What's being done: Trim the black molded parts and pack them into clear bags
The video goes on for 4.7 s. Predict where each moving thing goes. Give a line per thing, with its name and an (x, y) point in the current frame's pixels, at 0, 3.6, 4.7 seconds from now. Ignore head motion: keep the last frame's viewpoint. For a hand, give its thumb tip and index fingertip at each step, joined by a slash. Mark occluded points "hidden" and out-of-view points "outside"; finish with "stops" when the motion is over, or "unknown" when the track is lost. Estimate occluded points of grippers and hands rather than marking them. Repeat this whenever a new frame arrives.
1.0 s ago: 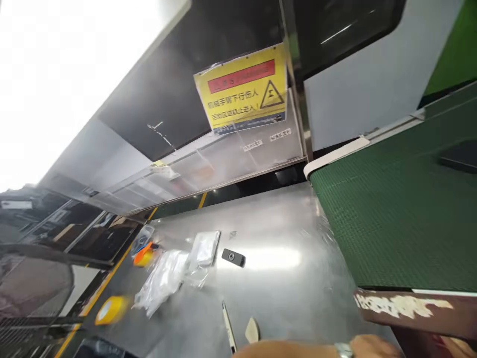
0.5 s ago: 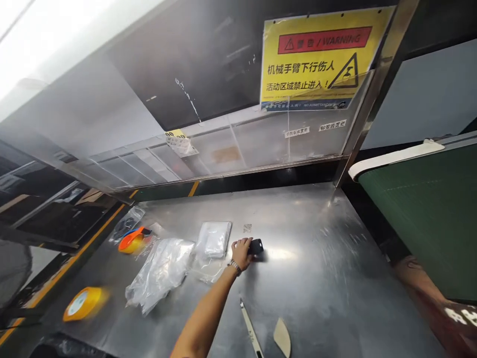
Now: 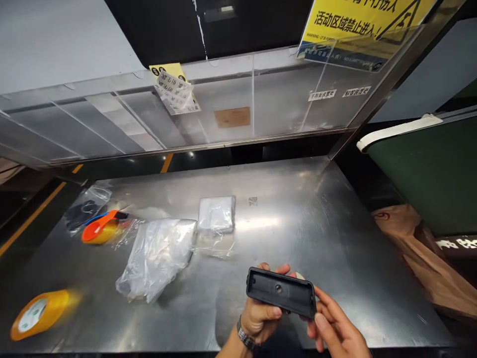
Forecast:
black molded plastic shell: (280, 291) outside (231, 295)
right hand: (316, 310)/(308, 286) (422, 288)/(427, 250) (295, 283)/(298, 271)

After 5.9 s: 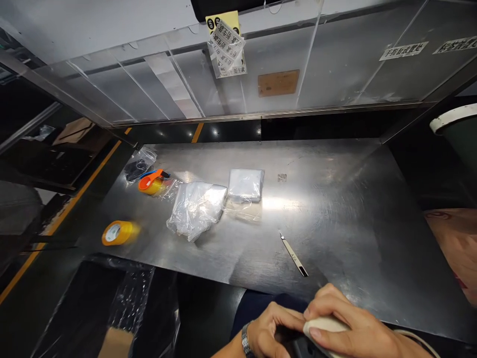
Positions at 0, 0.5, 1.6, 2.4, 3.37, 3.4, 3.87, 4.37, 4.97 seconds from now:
black molded plastic shell: (297, 344) (302, 343) (285, 281) (275, 286) (291, 304) (291, 304) (293, 306) (293, 303) (278, 286)
beige wedge-shaped scraper: (326, 333) (327, 332) (323, 254) stops
left hand: outside/(313, 355) outside/(311, 339) (274, 274)/(272, 249) (258, 283)/(270, 251) (279, 296)/(296, 271) (280, 296)/(296, 272) (280, 297)/(296, 272) (283, 298)/(296, 272) (278, 310)/(261, 265)
right hand: outside/(298, 350) (342, 350)/(306, 325) (303, 272)/(288, 261) (313, 322)/(304, 315) outside outside outside outside (336, 314)/(333, 311)

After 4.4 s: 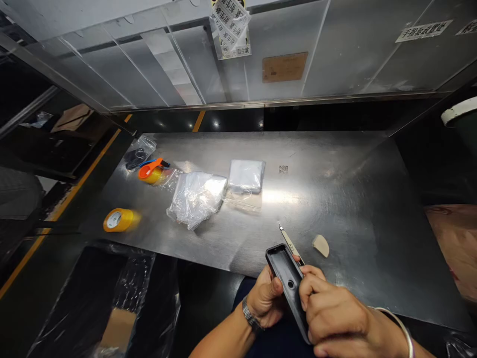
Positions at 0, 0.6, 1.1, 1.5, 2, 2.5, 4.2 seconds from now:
black molded plastic shell: (291, 288) (276, 272) (269, 286) (264, 278) (259, 277) (246, 278) (244, 282)
left hand: (281, 283)/(295, 260) (276, 293)/(260, 252) (285, 314)/(252, 271) (273, 306)/(247, 261) (263, 308)/(248, 260) (247, 303)/(236, 257) (238, 294)/(238, 258)
right hand: (318, 357)/(324, 352) (333, 299)/(331, 296) unknown

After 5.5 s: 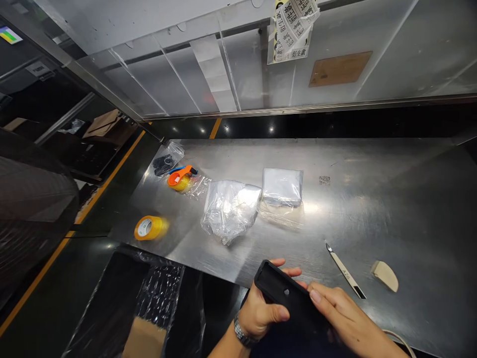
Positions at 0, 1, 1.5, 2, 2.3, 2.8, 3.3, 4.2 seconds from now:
black molded plastic shell: (291, 297) (296, 332) (294, 320) (300, 320) (304, 325) (310, 320) (298, 306) (299, 302)
left hand: (288, 321)/(281, 263) (289, 290)/(310, 298) (286, 287)/(311, 293) (281, 289)/(316, 314) (283, 289)/(329, 349) (313, 347)/(320, 299) (313, 326)/(296, 281) (313, 317)/(292, 280)
right hand: (306, 291)/(309, 314) (301, 355)/(279, 264) (298, 344)/(279, 261) (298, 320)/(287, 272) (297, 286)/(295, 290) (309, 280)/(304, 301) (327, 303)/(309, 302) (313, 310)/(301, 300)

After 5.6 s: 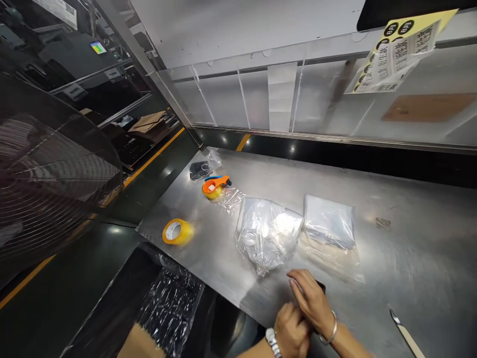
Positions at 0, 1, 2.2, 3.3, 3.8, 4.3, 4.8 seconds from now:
black molded plastic shell: (316, 295) (313, 308) (313, 308) (313, 308) (313, 308) (312, 308) (325, 343)
small clear plastic bag: hidden (274, 255) (328, 296) (334, 300) (321, 295) (308, 278) (306, 284)
left hand: (307, 324)/(311, 320) (274, 267)/(280, 264) (321, 280)/(319, 272) (329, 299)/(322, 301) (312, 291)/(309, 289) (296, 279)/(304, 279) (299, 279)/(301, 284)
right hand: (292, 280)/(287, 275) (275, 246)/(279, 249) (348, 294)/(343, 297) (326, 300)/(330, 312) (332, 303)/(329, 300) (322, 302)/(325, 302) (337, 349)/(329, 345)

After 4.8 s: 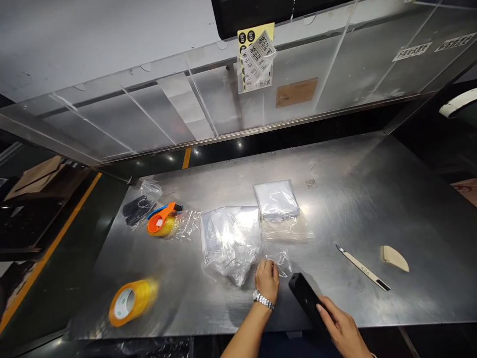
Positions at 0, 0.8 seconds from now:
black molded plastic shell: (309, 303) (292, 283)
left hand: (272, 265)/(275, 268) (286, 277)/(290, 277)
right hand: (315, 304)/(310, 304) (299, 282)/(300, 280)

